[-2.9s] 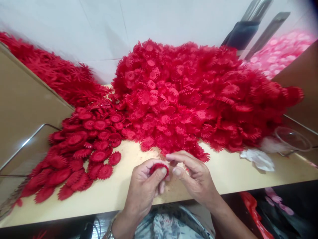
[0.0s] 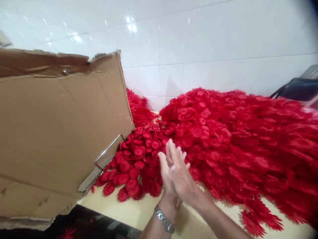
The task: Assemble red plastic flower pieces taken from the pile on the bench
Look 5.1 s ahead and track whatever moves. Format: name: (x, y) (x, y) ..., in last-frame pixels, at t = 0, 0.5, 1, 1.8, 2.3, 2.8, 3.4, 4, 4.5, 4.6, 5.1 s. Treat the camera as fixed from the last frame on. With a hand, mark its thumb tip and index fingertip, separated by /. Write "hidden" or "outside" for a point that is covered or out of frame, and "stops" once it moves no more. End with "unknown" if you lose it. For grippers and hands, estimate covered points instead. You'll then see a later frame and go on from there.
stack of red flower pieces: hidden hidden hidden (185, 187) (204, 191) (212, 202) (211, 204) (210, 208) (213, 202) stops
right hand: (169, 166)/(170, 141) (167, 162)/(168, 138) (165, 169)/(164, 138) (188, 189)/(182, 179) (210, 190)/(205, 191) (216, 204)/(214, 204) (256, 165)/(252, 169) (219, 204)/(219, 200) (242, 174)/(237, 180) (255, 155)/(249, 155) (230, 191)/(225, 186)

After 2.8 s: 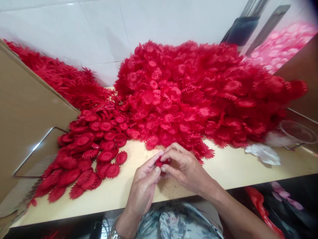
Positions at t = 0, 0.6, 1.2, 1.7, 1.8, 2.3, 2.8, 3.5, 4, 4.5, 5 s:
stack of red flower pieces: (160, 164) (159, 167) (156, 170) (159, 165) (158, 164) (159, 164) (164, 164) (159, 166) (165, 167) (155, 163) (156, 164)
left hand: (162, 165)/(164, 151) (162, 165)/(164, 156) (158, 158)/(160, 169) (166, 159)/(168, 160) (164, 159)/(166, 156) (161, 153)/(162, 167) (170, 160)/(171, 166) (158, 153)/(163, 168) (166, 162)/(166, 168) (159, 155)/(157, 166) (155, 152)/(164, 162)
right hand: (164, 164)/(162, 165) (192, 118)/(189, 123) (162, 165)/(162, 162) (180, 131)/(176, 138) (192, 108)/(188, 110) (171, 150)/(168, 146) (177, 136)/(172, 141) (160, 167)/(163, 166) (185, 121)/(180, 126) (174, 145)/(168, 144) (158, 165)/(157, 165)

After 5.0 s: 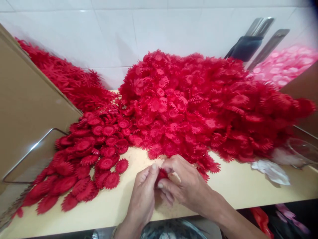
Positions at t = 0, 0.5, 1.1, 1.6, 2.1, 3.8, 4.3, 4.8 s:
stack of red flower pieces: (161, 176) (170, 174) (162, 170) (167, 173) (166, 170) (155, 171) (160, 179) (154, 171)
left hand: (161, 162)/(170, 173) (171, 172)/(172, 176) (169, 164)/(166, 172) (164, 162)/(172, 176) (170, 170)/(174, 173) (162, 169)/(164, 167) (163, 173)/(167, 175) (158, 169)/(159, 164)
right hand: (164, 177)/(164, 177) (176, 159)/(179, 167) (218, 117)/(210, 118) (165, 176)/(166, 175) (169, 170)/(168, 177) (206, 117)/(200, 112) unknown

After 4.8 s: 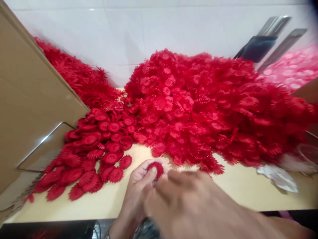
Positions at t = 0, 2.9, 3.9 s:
stack of red flower pieces: (156, 170) hidden (191, 178)
crumpled white tissue: (278, 178) (246, 165) (199, 164)
right hand: (162, 192)/(158, 196) (257, 164)/(246, 163) (209, 173)/(201, 172)

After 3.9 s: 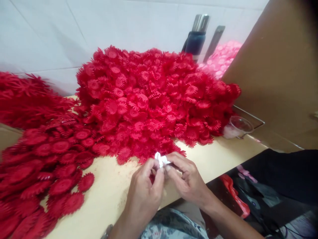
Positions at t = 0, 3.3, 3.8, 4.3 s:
stack of red flower pieces: (152, 178) (132, 182) (120, 185) (120, 189)
crumpled white tissue: (161, 160) (220, 143) (214, 147) (201, 154)
left hand: (162, 168)/(162, 175) (131, 166)/(140, 164) (126, 182)/(121, 178) (123, 180)/(123, 184)
right hand: (167, 167)/(160, 168) (219, 147)/(221, 141) unknown

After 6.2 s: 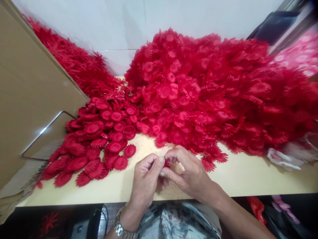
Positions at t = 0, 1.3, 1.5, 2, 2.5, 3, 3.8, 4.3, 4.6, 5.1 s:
stack of red flower pieces: (165, 164) (157, 163) (158, 163) (162, 163) (161, 161) (160, 158) (168, 158) (165, 157) (166, 158) (168, 159)
left hand: (163, 156)/(165, 169) (161, 162)/(163, 163) (162, 162)/(163, 163) (158, 158)/(155, 177) unknown
right hand: (164, 167)/(166, 165) (191, 127)/(188, 131) (191, 123)/(188, 124) (157, 171)/(162, 170) (181, 140)/(178, 147) (187, 137)/(182, 136) (176, 151)/(174, 160) (208, 117)/(204, 114) (169, 156)/(166, 160) (173, 157)/(169, 159)

